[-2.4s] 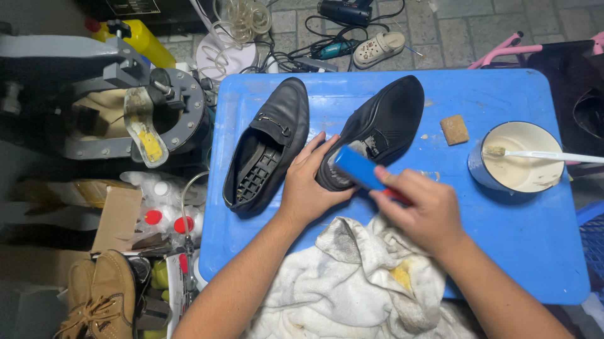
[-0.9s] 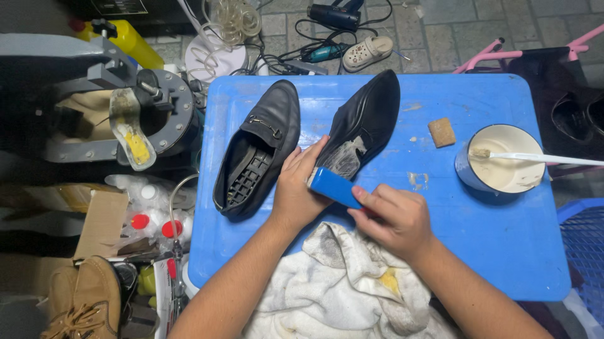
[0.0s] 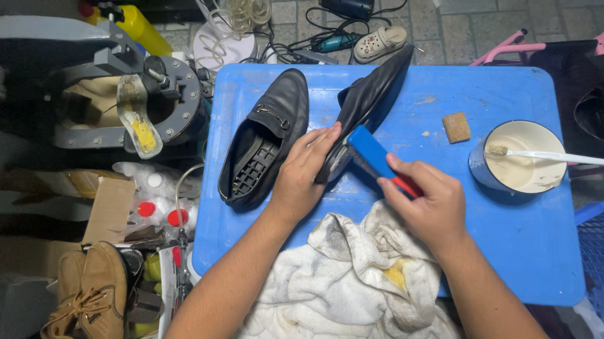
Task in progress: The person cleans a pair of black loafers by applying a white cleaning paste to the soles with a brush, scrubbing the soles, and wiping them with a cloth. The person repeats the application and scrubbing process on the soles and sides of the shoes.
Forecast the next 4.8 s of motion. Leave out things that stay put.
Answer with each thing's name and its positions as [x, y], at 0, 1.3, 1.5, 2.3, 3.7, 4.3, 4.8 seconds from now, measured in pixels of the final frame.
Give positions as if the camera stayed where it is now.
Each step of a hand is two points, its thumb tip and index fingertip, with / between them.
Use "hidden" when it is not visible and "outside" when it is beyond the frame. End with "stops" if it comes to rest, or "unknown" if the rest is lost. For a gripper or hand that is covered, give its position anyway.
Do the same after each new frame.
black loafer with soapy insole: [366, 106] [361, 115] [361, 114] [376, 115] [359, 120] [364, 121] [367, 121]
blue and red scrub brush: [384, 163] [356, 186] [362, 181] [357, 184] [358, 173] [348, 180] [342, 176]
left hand: [333, 164]/[338, 126] [342, 172]/[327, 124] [344, 174]/[321, 121] [340, 174]/[340, 131] [339, 169]/[312, 126] [338, 174]/[317, 130] [338, 176]/[320, 130]
right hand: [382, 183]/[390, 159] [365, 203]/[367, 187] [368, 197]/[371, 181] [365, 205]/[365, 185] [376, 187]/[370, 177] [372, 196]/[364, 184] [355, 206]/[353, 191]

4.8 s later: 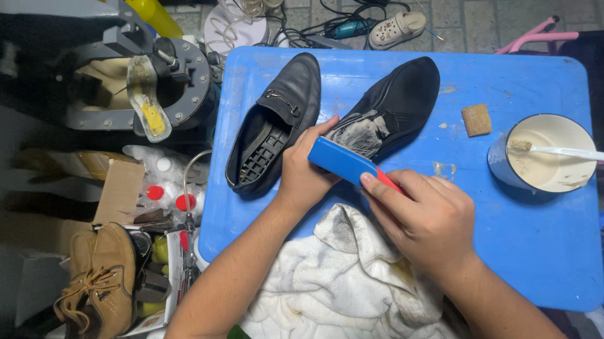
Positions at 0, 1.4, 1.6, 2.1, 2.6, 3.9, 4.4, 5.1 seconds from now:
black loafer with soapy insole: [385, 110] [372, 118] [381, 114] [376, 120] [388, 118] [386, 119] stops
blue and red scrub brush: [357, 168] [417, 140] [392, 154] [407, 142] [360, 173] [350, 187] [375, 167] [539, 161]
right hand: [369, 199]/[367, 183] [410, 160]/[424, 160] [394, 174]/[406, 173] [397, 163]/[411, 162] [370, 190]/[384, 187] [365, 203]/[377, 197] [375, 187]/[389, 186] [518, 191]/[547, 153]

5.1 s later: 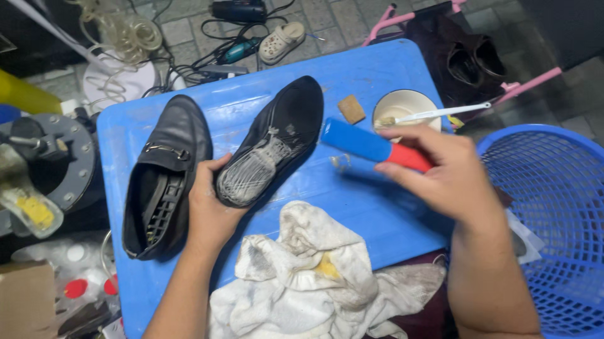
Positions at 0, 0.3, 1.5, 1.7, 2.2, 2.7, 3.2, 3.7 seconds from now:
black loafer with soapy insole: [274, 141] [277, 141] [264, 145] [263, 146] [259, 158] [286, 130] [279, 143] [282, 136]
blue and red scrub brush: [375, 147] [418, 133] [314, 172] stops
stained white cloth: [307, 278] [307, 278] [315, 270] [346, 232] [312, 248] [300, 264] [305, 267] [299, 268]
left hand: [260, 190]/[229, 159] [270, 201]/[230, 154] [257, 205]/[229, 149] [256, 208]/[228, 152] [258, 218]/[236, 162] [267, 202]/[257, 172] [270, 228]/[238, 165] [271, 218]/[257, 171]
right hand: [383, 171]/[390, 135] [421, 146]/[427, 121] [347, 181]/[346, 186] [422, 140]/[392, 127] [267, 164]/[255, 121] [229, 221]/[207, 190] [265, 222]/[256, 223] [243, 222]/[215, 190]

